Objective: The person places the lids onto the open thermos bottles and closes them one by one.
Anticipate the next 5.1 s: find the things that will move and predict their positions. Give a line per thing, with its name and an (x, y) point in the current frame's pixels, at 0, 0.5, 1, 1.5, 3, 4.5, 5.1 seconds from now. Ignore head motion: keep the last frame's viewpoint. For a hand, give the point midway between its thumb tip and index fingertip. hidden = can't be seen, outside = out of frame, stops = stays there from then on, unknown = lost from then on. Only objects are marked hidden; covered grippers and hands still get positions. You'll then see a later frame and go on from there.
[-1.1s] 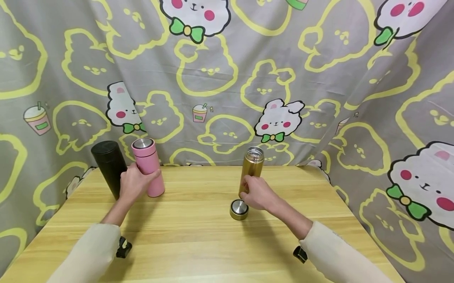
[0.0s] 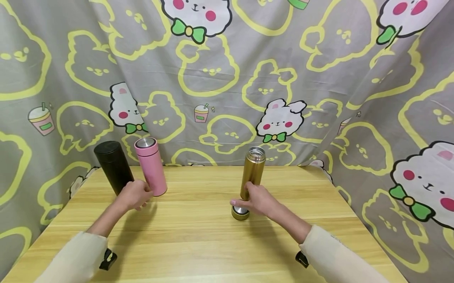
gold thermos bottle: (253, 173) (253, 173) (253, 173) (253, 173) (253, 173) (237, 188) (224, 200)
gold thermos lid with silver top: (240, 211) (240, 211) (240, 208) (239, 208) (258, 204) stops
left hand: (149, 198) (177, 200) (197, 204) (208, 210) (244, 165) (241, 181) (229, 197)
right hand: (238, 201) (237, 203) (236, 206) (236, 212) (255, 208) stops

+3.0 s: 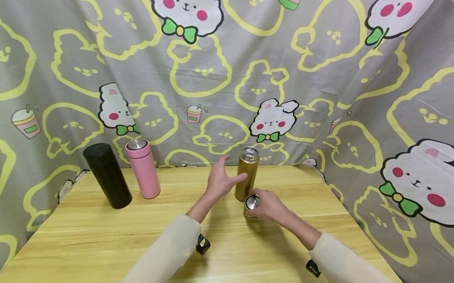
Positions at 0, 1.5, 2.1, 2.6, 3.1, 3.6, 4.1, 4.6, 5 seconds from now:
gold thermos bottle: (246, 175) (231, 189) (218, 201) stops
gold thermos lid with silver top: (252, 204) (253, 206) (250, 205) (250, 204) (249, 191) (243, 172) (231, 159) (221, 167) (218, 173)
left hand: (238, 165) (235, 181) (223, 198) stops
right hand: (249, 208) (251, 209) (248, 208) (248, 207) (247, 192) (241, 175) (227, 161) (217, 167) (212, 175)

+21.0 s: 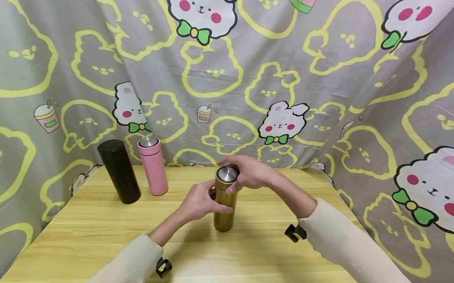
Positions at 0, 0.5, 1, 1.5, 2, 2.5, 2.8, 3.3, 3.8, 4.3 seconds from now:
gold thermos bottle: (225, 203) (225, 202) (225, 203) (226, 203) (226, 203) (225, 203) (225, 203) (225, 203) (211, 199) (163, 185)
gold thermos lid with silver top: (227, 178) (227, 178) (227, 178) (228, 178) (228, 178) (227, 178) (227, 178) (227, 178) (211, 173) (160, 160)
left hand: (230, 200) (231, 200) (230, 200) (230, 200) (230, 199) (230, 200) (230, 200) (229, 200) (214, 195) (165, 182)
right hand: (222, 179) (223, 180) (222, 182) (223, 180) (225, 179) (223, 180) (224, 180) (223, 180) (232, 178) (249, 183)

